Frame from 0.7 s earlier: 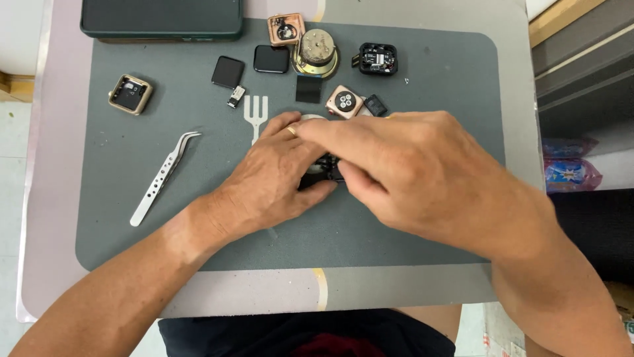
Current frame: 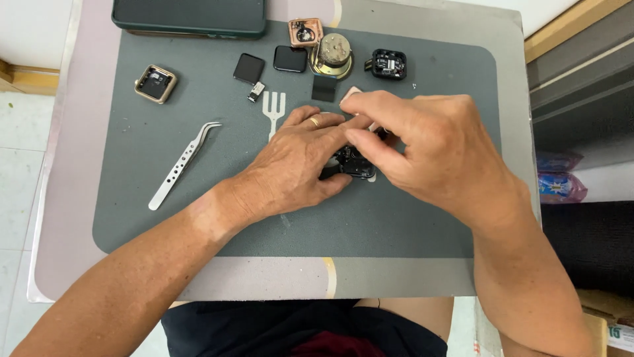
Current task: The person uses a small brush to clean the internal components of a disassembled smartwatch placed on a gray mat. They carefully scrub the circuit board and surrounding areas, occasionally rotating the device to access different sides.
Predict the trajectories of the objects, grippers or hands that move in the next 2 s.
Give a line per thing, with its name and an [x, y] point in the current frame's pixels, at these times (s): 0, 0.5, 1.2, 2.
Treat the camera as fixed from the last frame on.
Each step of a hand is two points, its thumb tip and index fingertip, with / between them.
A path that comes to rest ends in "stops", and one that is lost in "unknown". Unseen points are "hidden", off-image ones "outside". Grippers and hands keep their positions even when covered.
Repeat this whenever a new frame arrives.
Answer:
small black brush: [384, 136] [369, 139] [390, 142] [415, 145]
opened black smartwatch with circuit board: [351, 163] [346, 164] [324, 167] [340, 168]
left hand: [346, 177]/[369, 117] [342, 179]/[366, 132] [336, 182]/[343, 150] [337, 184]/[362, 123]
right hand: [358, 124]/[351, 109] [362, 142]/[325, 108] [330, 132]/[301, 119] [396, 128]/[395, 115]

